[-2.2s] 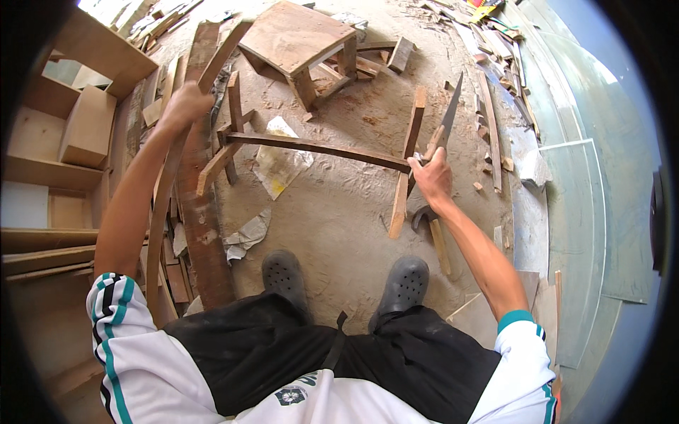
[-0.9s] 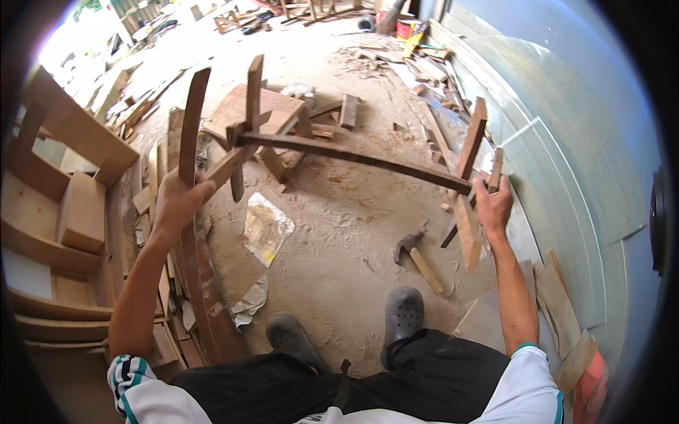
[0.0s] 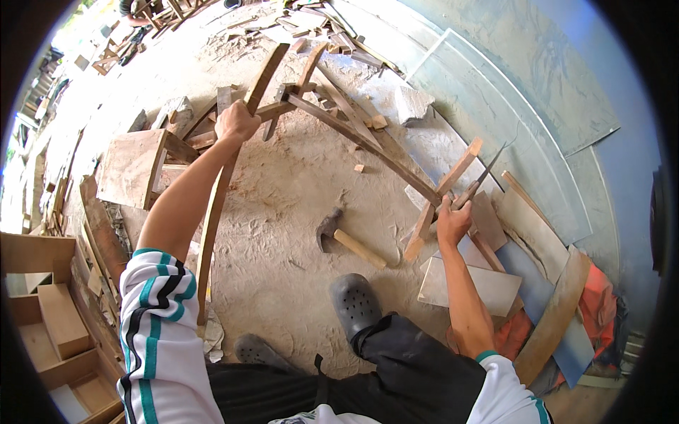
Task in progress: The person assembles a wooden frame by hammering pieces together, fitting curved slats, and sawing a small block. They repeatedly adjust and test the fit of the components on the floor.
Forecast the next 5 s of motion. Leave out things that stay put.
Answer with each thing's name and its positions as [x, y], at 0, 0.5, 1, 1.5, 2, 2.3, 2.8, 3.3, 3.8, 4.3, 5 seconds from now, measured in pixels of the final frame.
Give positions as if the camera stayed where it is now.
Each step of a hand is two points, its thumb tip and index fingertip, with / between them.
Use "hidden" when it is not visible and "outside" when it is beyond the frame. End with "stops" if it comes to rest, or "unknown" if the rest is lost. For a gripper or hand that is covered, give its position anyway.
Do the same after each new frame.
wooden frame with crossed ends: [363, 144] [350, 141] [290, 120] stops
long curved wooden slat: [224, 178] [218, 177] [129, 207] [92, 267] [94, 302] [96, 272] [115, 218] [122, 203] [126, 200] [126, 198] [126, 191]
hand saw with wooden handle: [474, 185] [459, 178] [499, 100] [187, 89] [175, 108] [167, 124] [177, 104] [171, 90] [145, 85] [155, 135] [137, 124]
small wooden stool: [140, 167] [140, 167] [140, 167] [140, 167] [146, 170] [150, 185] [155, 189] stops
left hand: [254, 117]/[246, 114] [248, 114]/[236, 112] [127, 60]/[122, 76] [87, 179]/[88, 185] [95, 247]/[92, 249] [108, 212]/[104, 217] [144, 138]/[133, 146] [158, 135]/[145, 134] [159, 143]/[156, 135] [155, 142]/[157, 144] [157, 142]/[152, 139]
right hand: [447, 196]/[457, 198] [431, 188]/[444, 193] [456, 115]/[472, 111] [187, 130]/[207, 112] [167, 132]/[181, 121] [168, 158]/[178, 147] [175, 139]/[182, 133] [173, 121]/[184, 121] [142, 98]/[170, 103] [164, 143]/[171, 153] [142, 125]/[149, 135]

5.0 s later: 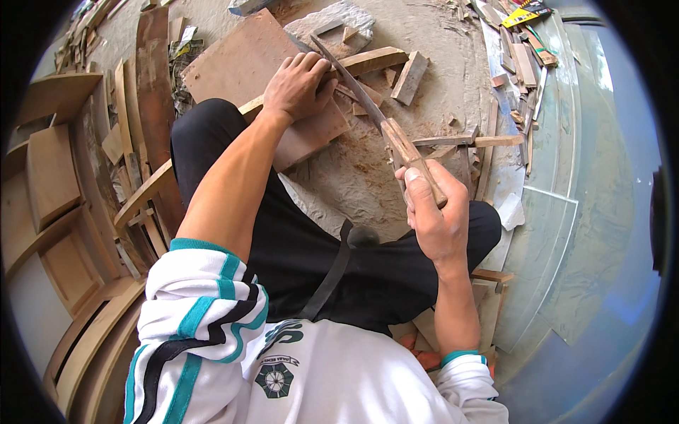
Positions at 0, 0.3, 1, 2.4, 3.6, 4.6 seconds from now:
hand saw with wooden handle: [385, 124] [382, 120] [371, 109] [376, 117] [381, 116] [377, 112]
left hand: [333, 80]/[327, 68] [335, 79]/[327, 69] [318, 70]/[315, 63] [331, 64]/[287, 41] [331, 84]/[331, 69] [331, 84]/[332, 70]
right hand: [411, 173]/[406, 188] [409, 171]/[412, 189] [399, 154]/[405, 176] [400, 160]/[407, 185] [407, 160]/[409, 185] [404, 152]/[407, 179]

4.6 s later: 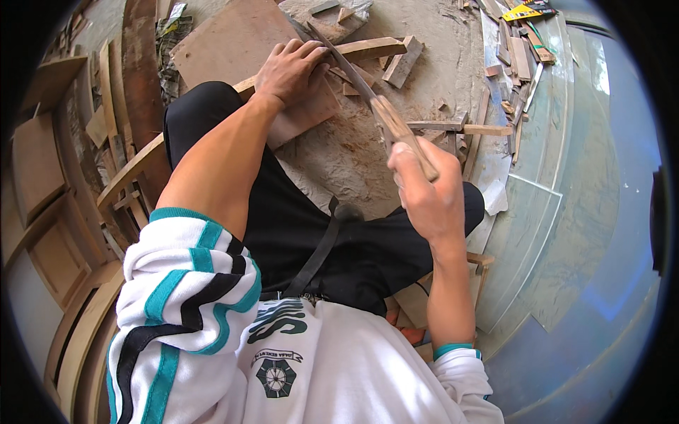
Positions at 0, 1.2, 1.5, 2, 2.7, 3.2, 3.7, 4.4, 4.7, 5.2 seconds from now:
hand saw with wooden handle: [375, 101] [385, 108] [381, 113] [372, 124] [383, 131] [399, 131] [376, 136] [363, 111] [361, 101] [370, 123]
left hand: [326, 65]/[327, 51] [327, 61]/[318, 50] [328, 63]/[320, 56] [324, 52]/[322, 45] [317, 39]/[316, 32] [321, 42]/[319, 37] [324, 51]/[322, 44] [320, 50]/[318, 43] stops
right hand: [399, 143]/[399, 168] [405, 145]/[404, 172] [405, 160]/[396, 179] [392, 170]/[382, 176] [405, 178]/[396, 188] [414, 180]/[405, 191] [396, 183]/[386, 191] [382, 161]/[382, 173] [377, 150]/[379, 164] [389, 166]/[384, 176]

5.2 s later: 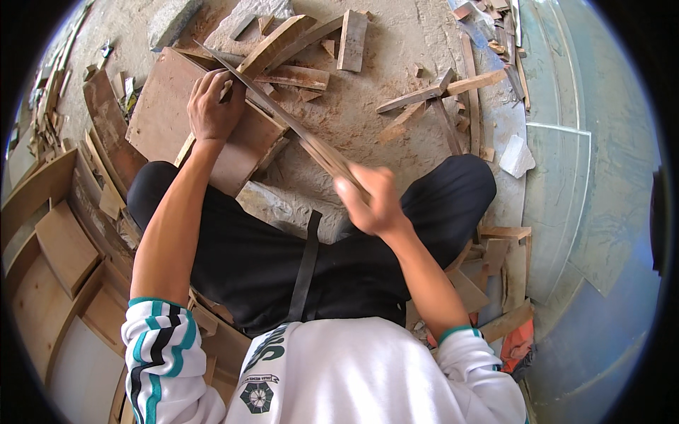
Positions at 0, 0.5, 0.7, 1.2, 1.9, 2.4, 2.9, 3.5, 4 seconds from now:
long curved wooden slat: [186, 148] [186, 150] [187, 147] [187, 147] [192, 140] [193, 142] [186, 148] [197, 139] [196, 138]
hand saw with wooden handle: [303, 137] [303, 138] [265, 92] [271, 92] [281, 101] [294, 116] [284, 111] [315, 110] [295, 86]
left hand: [237, 80]/[232, 75] [237, 80]/[235, 73] [240, 79]/[237, 72] [245, 83]/[234, 81] [249, 80]/[229, 69] [249, 83]/[230, 76] [247, 85]/[227, 76] [274, 81]/[245, 79] [269, 80]/[244, 80]
right hand: [339, 178]/[344, 187] [334, 175]/[337, 186] [303, 132]/[307, 147] [301, 124]/[305, 142] [314, 123]/[323, 154] [321, 139]/[331, 167] [319, 133]/[328, 157] [342, 136]/[345, 166] [332, 116]/[341, 149]

